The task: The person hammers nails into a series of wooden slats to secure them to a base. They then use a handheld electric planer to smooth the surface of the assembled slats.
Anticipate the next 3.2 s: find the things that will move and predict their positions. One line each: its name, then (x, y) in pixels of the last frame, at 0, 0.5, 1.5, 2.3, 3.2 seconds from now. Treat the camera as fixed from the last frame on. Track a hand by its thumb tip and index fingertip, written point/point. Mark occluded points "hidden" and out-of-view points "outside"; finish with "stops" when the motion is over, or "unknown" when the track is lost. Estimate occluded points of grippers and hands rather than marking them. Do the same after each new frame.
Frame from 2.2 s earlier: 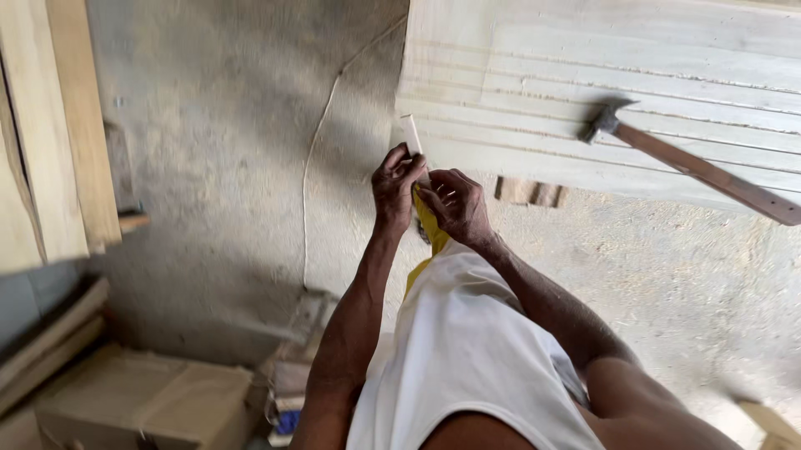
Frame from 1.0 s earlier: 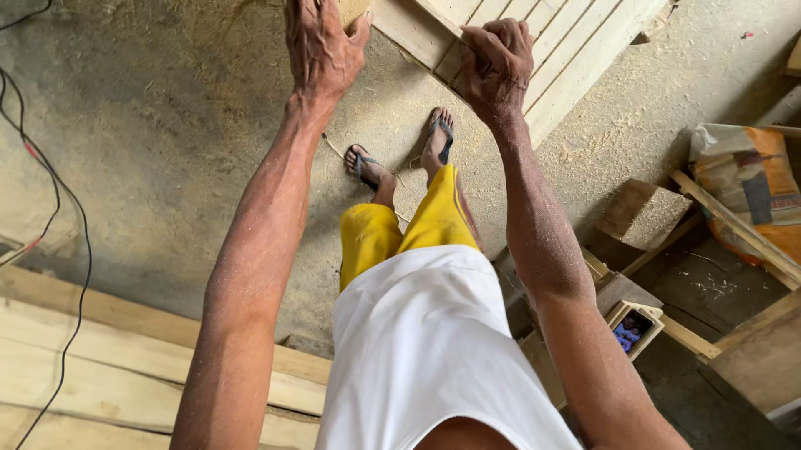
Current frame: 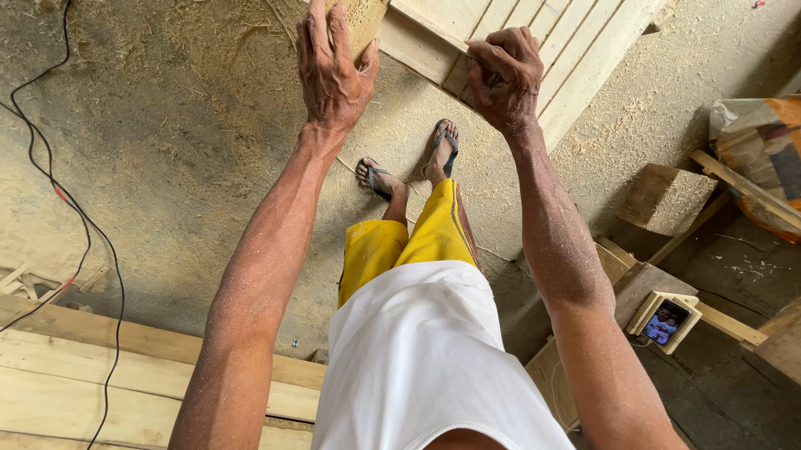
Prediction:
claw hammer with wooden handle: hidden hidden outside (479, 131) (503, 16)
long wooden guide plank: (360, 21) (361, 16) outside outside outside
left hand: (372, 36)/(340, 10) (367, 41)/(339, 7) (355, 58)/(329, 22) (372, 37)/outside (369, 27)/outside
right hand: (477, 60)/(471, 48) (475, 61)/(467, 49) outside (472, 142)/(476, 108) (483, 73)/(504, 20)

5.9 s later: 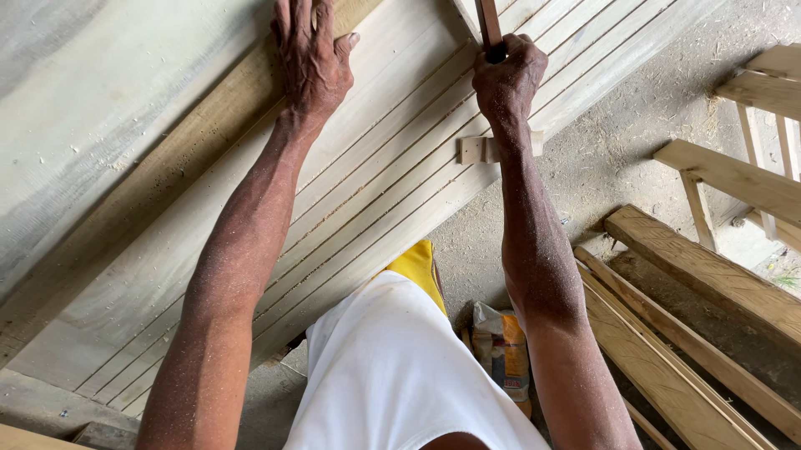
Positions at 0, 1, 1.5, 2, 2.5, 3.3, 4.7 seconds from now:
claw hammer with wooden handle: (491, 31) (468, 2) outside outside outside (341, 164) (346, 189)
long wooden guide plank: (169, 169) (187, 141) (266, 65) outside outside outside (239, 89)
left hand: (364, 20)/outside (353, 10)/outside outside outside outside (170, 182)/(124, 162) (178, 128)/(176, 110)
right hand: (483, 41)/(485, 40) (460, 43)/outside outside outside outside (366, 174)/(340, 148) (356, 205)/(343, 168)

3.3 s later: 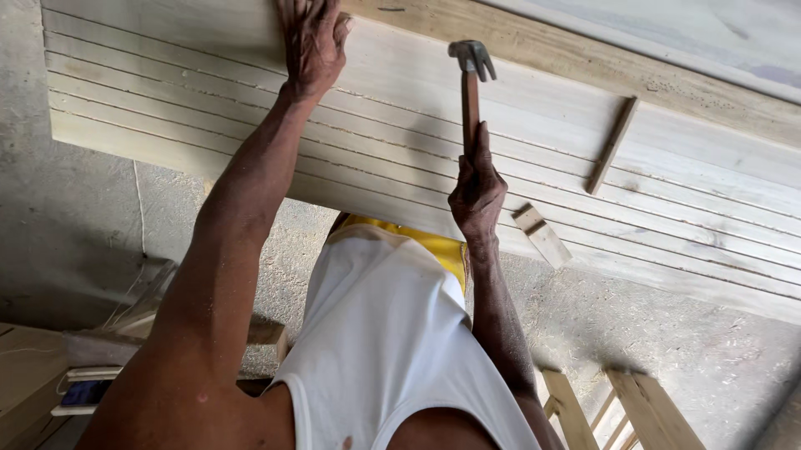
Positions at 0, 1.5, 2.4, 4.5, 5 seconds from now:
claw hammer with wooden handle: (472, 138) (441, 156) (470, 100) hidden hidden
long wooden guide plank: (563, 56) (455, 30) hidden (584, 30) (584, 30)
left hand: (345, 15)/outside (407, 0)/outside unknown
right hand: (471, 161)/(489, 128) (432, 172)/(458, 143) (450, 123)/(491, 93) (467, 158)/(462, 145) (197, 118)/(198, 107)

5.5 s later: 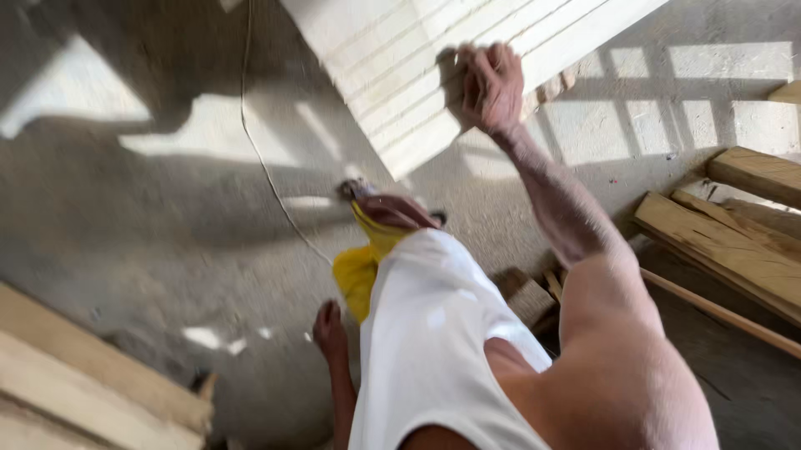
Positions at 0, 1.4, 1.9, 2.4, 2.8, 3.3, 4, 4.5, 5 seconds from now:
left hand: (333, 301)/(329, 296) (197, 296)/(206, 287) (212, 288)/(225, 278) (209, 277)/(221, 267) (185, 272)/(188, 262) (156, 241)/(168, 227) (555, 114)/(560, 106) outside outside
right hand: (465, 79)/(458, 50) (211, 307)/(251, 309) unknown

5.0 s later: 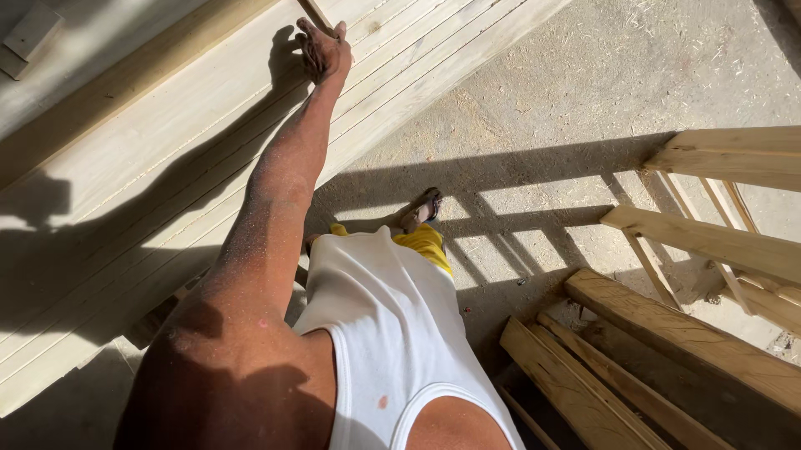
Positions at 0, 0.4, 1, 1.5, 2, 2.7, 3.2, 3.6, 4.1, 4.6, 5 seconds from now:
short thin wooden spacer stick: (315, 15) (327, 13) outside outside outside outside hidden hidden hidden hidden hidden
gray electric router with two black handles: hidden hidden outside outside outside (281, 198) (102, 345) outside outside outside outside
left hand: (341, 13)/outside (336, 29)/(323, 11) outside outside outside (258, 251)/(204, 271) (44, 449)/outside outside outside outside outside
right hand: (475, 321)/(470, 326) (614, 176)/(606, 181) outside outside outside (315, 165)/(312, 185) (180, 280)/(175, 284) (116, 347)/(116, 340) outside outside outside

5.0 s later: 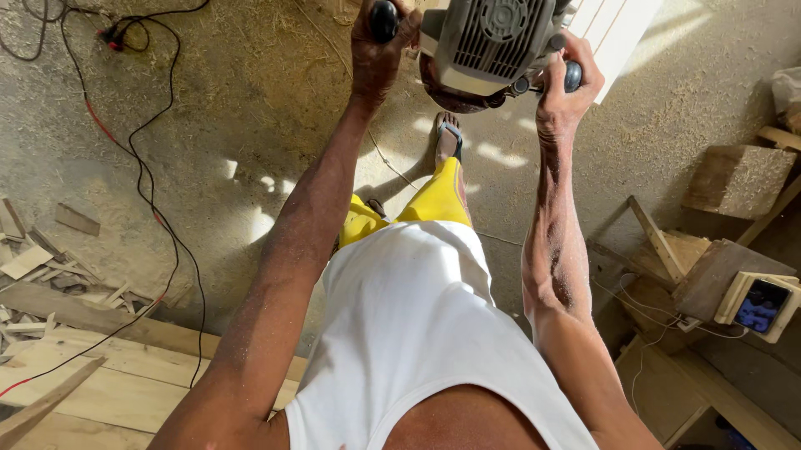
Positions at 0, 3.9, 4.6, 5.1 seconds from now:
gray electric router with two black handles: (486, 44) hidden hidden outside

